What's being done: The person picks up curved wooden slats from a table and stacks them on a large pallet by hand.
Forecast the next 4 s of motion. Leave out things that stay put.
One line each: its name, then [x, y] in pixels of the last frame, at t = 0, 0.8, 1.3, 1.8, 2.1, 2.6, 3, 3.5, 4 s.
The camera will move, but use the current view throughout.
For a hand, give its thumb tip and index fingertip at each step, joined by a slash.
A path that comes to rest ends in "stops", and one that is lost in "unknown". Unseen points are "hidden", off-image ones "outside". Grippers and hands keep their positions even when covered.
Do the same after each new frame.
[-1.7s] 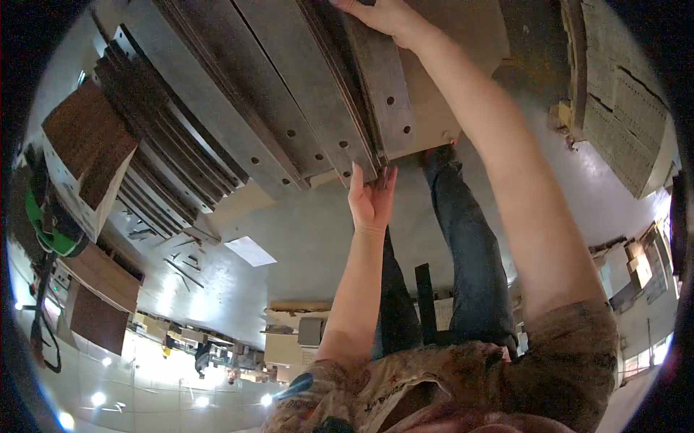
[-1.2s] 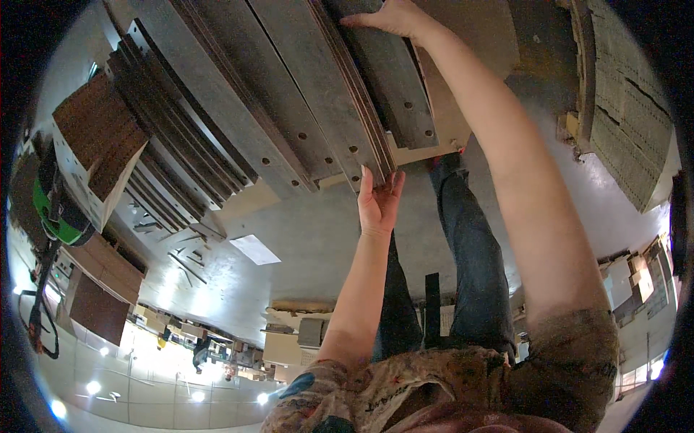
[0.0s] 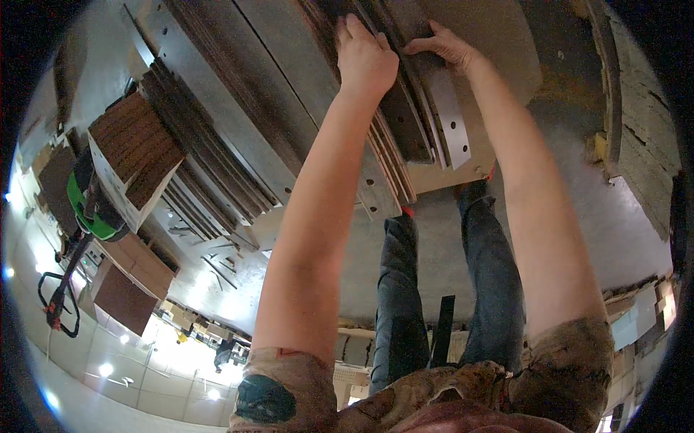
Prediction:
small bunch of grey wooden slats: [421, 54] [447, 71] [468, 80] [468, 80] [468, 80] [447, 82] [418, 58] [469, 85] [440, 78]
left hand: [384, 43]/[352, 21] [410, 39]/[397, 17] [396, 63]/[395, 21] [388, 54]/[401, 22] [360, 71]/[373, 21] [372, 75]/[369, 33] [421, 95]/[408, 84] [427, 79]/[418, 82] [434, 81]/[422, 80]
right hand: [406, 50]/[427, 26] [455, 61]/[484, 31] [380, 106]/[408, 70] [391, 100]/[403, 72] [383, 112]/[403, 79] [457, 97]/[482, 64] [443, 92]/[476, 67] [469, 85]/[482, 72] [437, 73]/[445, 65]

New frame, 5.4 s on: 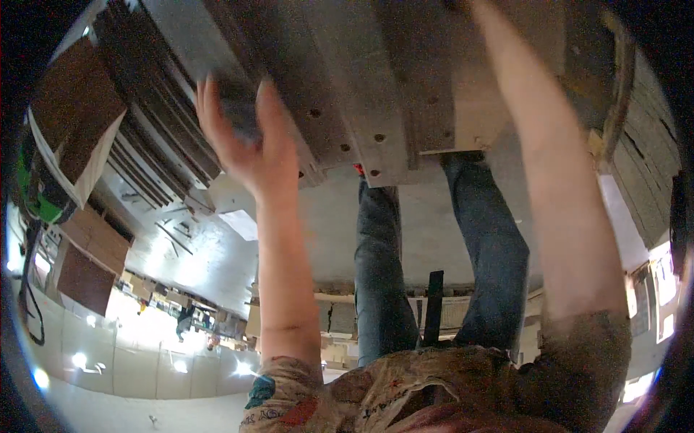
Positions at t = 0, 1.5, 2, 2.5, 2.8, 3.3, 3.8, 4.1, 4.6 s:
left hand: [273, 100]/[216, 91] [337, 141]/[354, 127] [257, 140]/[274, 107] [267, 137]/[288, 106] [301, 110]/[318, 85] [305, 115]/[324, 103] [367, 265]/[372, 254] [364, 282]/[359, 274] [326, 222]/[337, 212]
right hand: outside [457, 81]/[422, 77] [413, 90]/[384, 83] [411, 90]/[390, 94] [398, 73]/[375, 70] [378, 59]/[364, 69] [409, 163]/[424, 142] [343, 178]/[337, 157] [298, 154]/[295, 154]

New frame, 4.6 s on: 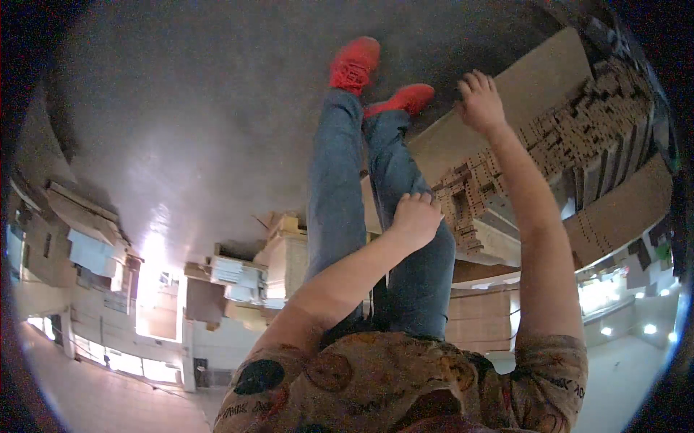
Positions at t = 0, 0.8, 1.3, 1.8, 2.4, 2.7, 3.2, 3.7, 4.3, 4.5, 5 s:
left hand: [442, 221]/[431, 209] [452, 210]/[445, 203] [427, 203]/[421, 196] [429, 200]/[423, 192] [426, 205]/[421, 196] [422, 206]/[417, 197] [411, 204]/[406, 194] [416, 215]/[414, 203] [403, 211]/[402, 197] [397, 206]/[395, 191] [452, 200]/[446, 176]
right hand: [464, 102]/[465, 85] [506, 141]/[503, 126] [489, 164]/[487, 148] [489, 165]/[491, 152] [465, 178]/[463, 161] [463, 178]/[463, 162] [427, 191]/[428, 176] [426, 201]/[432, 187] [407, 202]/[408, 185] [407, 200]/[408, 184] [448, 222]/[447, 209]

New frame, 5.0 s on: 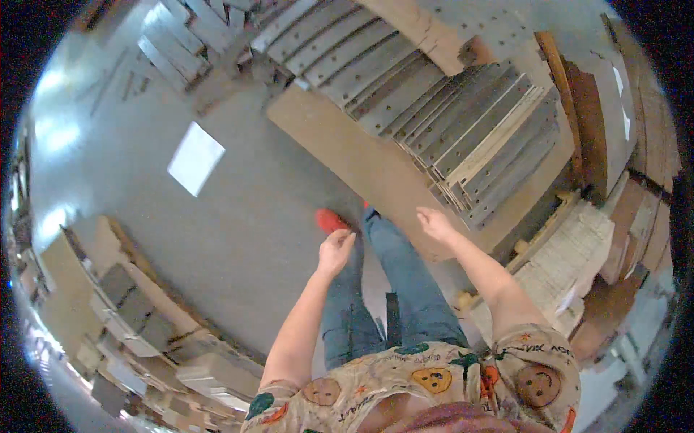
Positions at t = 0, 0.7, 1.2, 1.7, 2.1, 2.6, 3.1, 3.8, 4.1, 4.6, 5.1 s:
bundle of grey wooden slats with holes: [418, 27] [418, 27] outside [402, 0] [406, 50] [417, 69] [405, 60] [397, 90] [409, 126] [472, 273] [521, 308]
left hand: [354, 236]/[347, 233] [368, 21]/[346, 43] outside/[386, 6] outside/[403, 17] [433, 70]/[398, 73] [423, 105]/[384, 99] [392, 47]/[393, 57] [385, 92]/[386, 100] [392, 139]/[388, 148] [451, 302]/[447, 287] [510, 316]/[511, 288]
right hand: [418, 218]/[418, 211] [479, 93]/[456, 100] [460, 58]/[456, 56] [460, 74]/[450, 72] [444, 154]/[439, 151] [452, 169]/[444, 160] [420, 98]/[410, 109] [396, 112]/[377, 116] [398, 161]/[374, 160] [441, 280]/[420, 261] [483, 303]/[471, 291]

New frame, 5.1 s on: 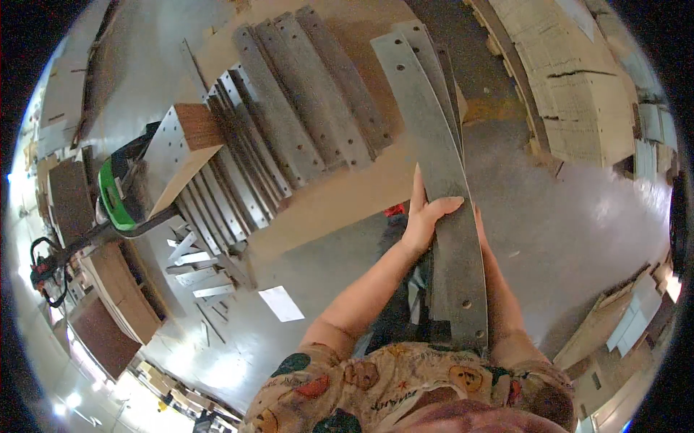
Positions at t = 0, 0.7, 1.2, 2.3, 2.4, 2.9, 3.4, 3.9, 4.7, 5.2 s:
bundle of grey wooden slats with holes: [445, 179] [423, 95] [402, 96] [381, 94] [381, 92] [385, 92] [300, 90] stops
left hand: [453, 199]/[434, 162] [404, 71]/[389, 61] [394, 74]/[377, 69] [416, 117]/[412, 106] [428, 142]/[426, 133] [420, 159]/[420, 154] [438, 170]/[439, 156] [408, 261]/[404, 259] [374, 344]/[381, 348] [215, 265]/[233, 254]
right hand: [466, 192]/[448, 195] [416, 95]/[406, 103] [404, 87]/[395, 96] [381, 45]/[375, 56] [393, 59]/[390, 67] [397, 87]/[387, 98] [388, 52]/[393, 62] [418, 52]/[423, 65] [465, 214]/[471, 208] [322, 184]/[331, 180]

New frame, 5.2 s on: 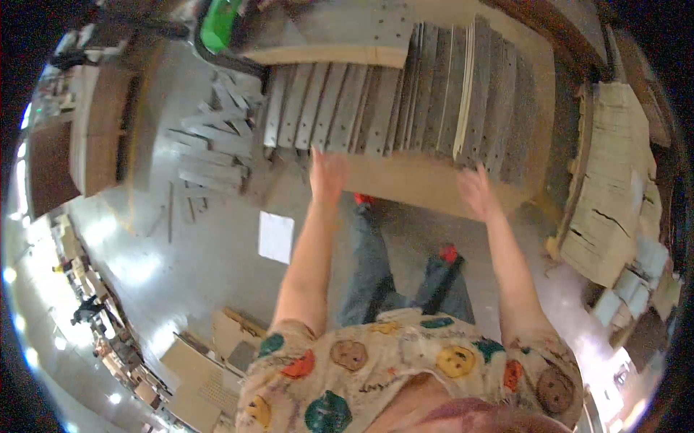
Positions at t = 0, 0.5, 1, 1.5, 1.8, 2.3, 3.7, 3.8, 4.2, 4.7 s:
bundle of grey wooden slats with holes: [325, 41] [325, 41] [361, 40] [362, 56] [371, 84] [373, 94] [402, 136] [408, 140] [474, 151] [552, 164]
left hand: [321, 151]/[329, 155] [332, 44]/[332, 53] [341, 37]/[343, 41] [343, 55]/[345, 60] [362, 92]/[371, 96] [375, 111]/[371, 115] [392, 123]/[400, 127] [400, 128]/[408, 134] [466, 149]/[459, 146] [553, 148]/[543, 128]
right hand: [487, 171]/[475, 170] [428, 50]/[426, 60] [418, 45]/[417, 39] [424, 81]/[418, 78] [441, 117]/[426, 124] [407, 110]/[401, 119] [414, 154]/[412, 161] [419, 162]/[419, 166] [470, 186]/[465, 187] [526, 186]/[513, 183]

